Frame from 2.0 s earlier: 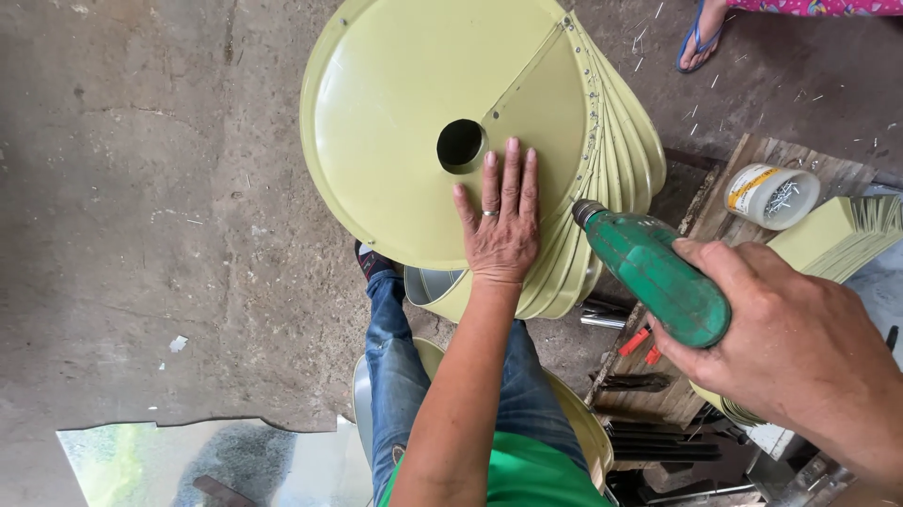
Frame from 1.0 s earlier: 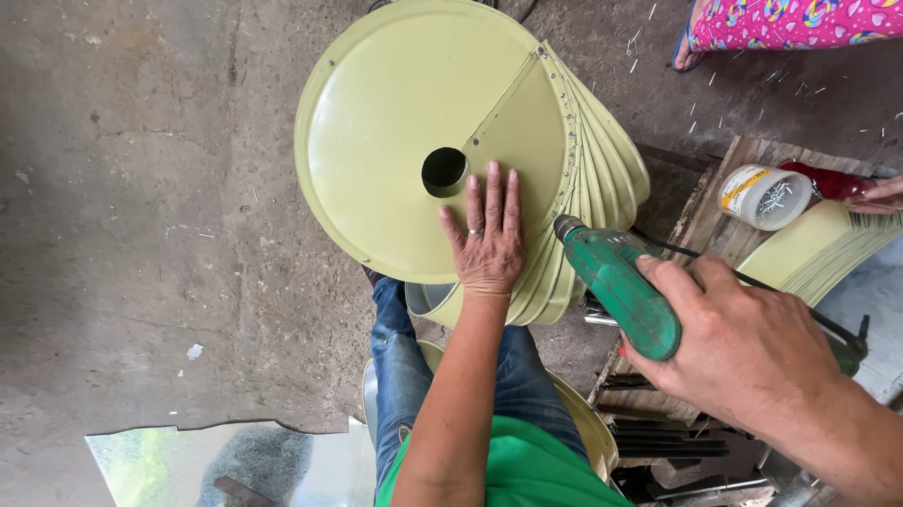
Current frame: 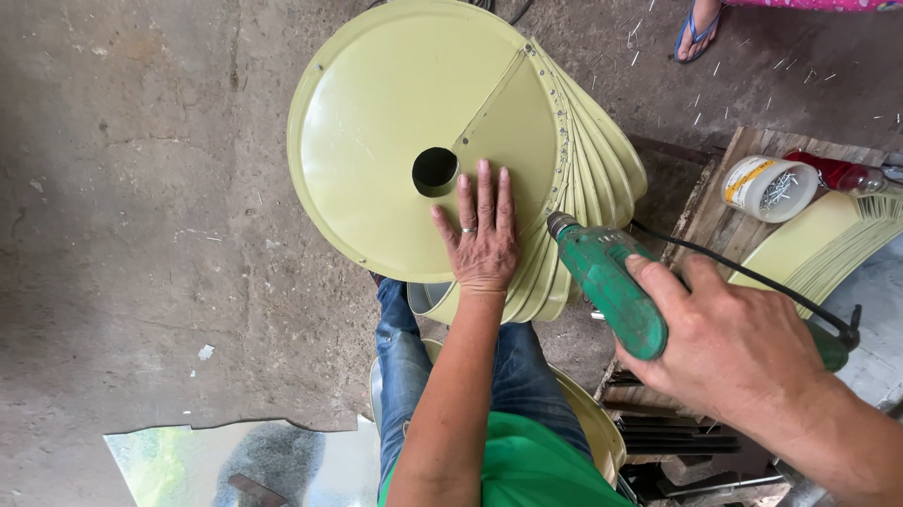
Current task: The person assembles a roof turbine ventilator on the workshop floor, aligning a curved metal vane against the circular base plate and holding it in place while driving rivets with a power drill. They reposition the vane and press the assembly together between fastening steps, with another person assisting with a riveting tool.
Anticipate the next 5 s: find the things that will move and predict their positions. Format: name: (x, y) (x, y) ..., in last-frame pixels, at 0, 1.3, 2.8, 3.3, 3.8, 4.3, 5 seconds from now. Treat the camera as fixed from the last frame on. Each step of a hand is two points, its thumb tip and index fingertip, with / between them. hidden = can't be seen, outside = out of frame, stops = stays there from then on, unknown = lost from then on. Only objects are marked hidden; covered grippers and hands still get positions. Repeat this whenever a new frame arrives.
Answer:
green power drill: (614, 286) (609, 285) (642, 275) (610, 273) (794, 318) (786, 335) (756, 271)
pale green turbine ventilator assembly: (463, 162) (462, 163) (459, 192) (453, 176) (490, 166) (513, 204) (488, 217)
left hand: (504, 206)/(502, 169) (500, 205)/(498, 166) (502, 207)/(496, 167) (503, 202)/(503, 159) (514, 202)/(520, 158) (516, 214)/(503, 176) (446, 176)/(445, 157)
right hand: (626, 342)/(639, 261) (616, 337)/(633, 258) (629, 319)/(646, 269) (602, 314)/(626, 257) (808, 372)/(811, 326) (811, 362)/(785, 339) (773, 305)/(741, 298)

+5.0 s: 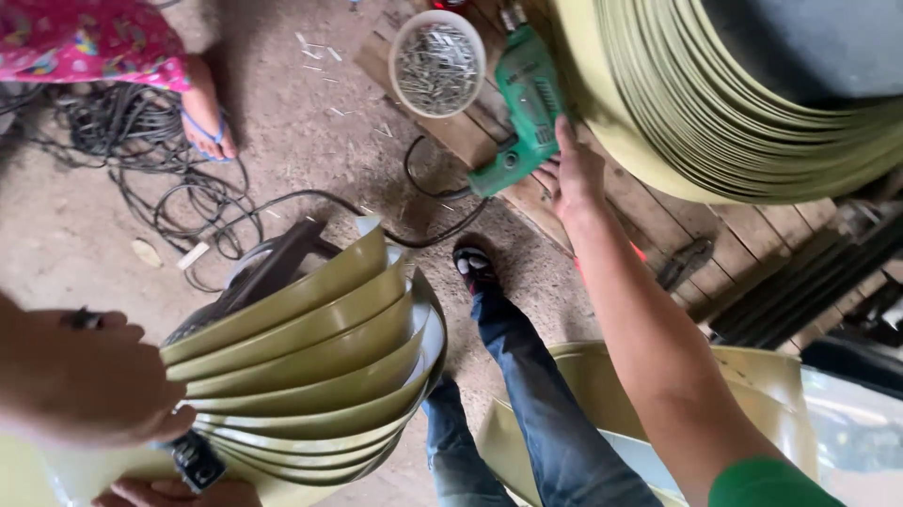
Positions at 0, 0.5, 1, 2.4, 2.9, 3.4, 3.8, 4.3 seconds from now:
green power drill: (528, 106) (357, 267) stops
pale green turbine ventilator assembly: (268, 387) (307, 391) (312, 389) (143, 457) (109, 466) (103, 446) (106, 448) (145, 454)
curved pale green metal vane: hidden hidden (854, 221) hidden (378, 447) (257, 463) (258, 481) (208, 486)
left hand: (152, 453)/(144, 438) (155, 402)/(130, 399) (130, 426)/(126, 411) (135, 485)/(126, 479) outside outside outside outside
right hand: (566, 120)/(553, 138) (737, 234)/(705, 237) (769, 217)/(728, 218) unknown

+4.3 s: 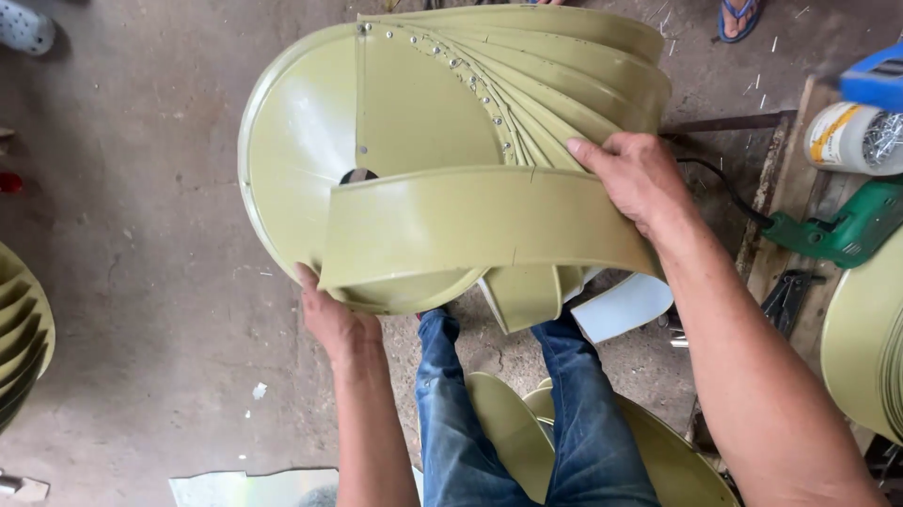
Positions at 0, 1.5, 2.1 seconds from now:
pale green turbine ventilator assembly: (451, 148) (417, 152) (420, 151)
curved pale green metal vane: (515, 225) (632, 213) (611, 238)
left hand: (297, 274)/(313, 251) (384, 267)/(422, 230) (382, 256)/(410, 223)
right hand: (572, 148)/(583, 169) (675, 275)/(662, 311) (626, 305)/(615, 307)

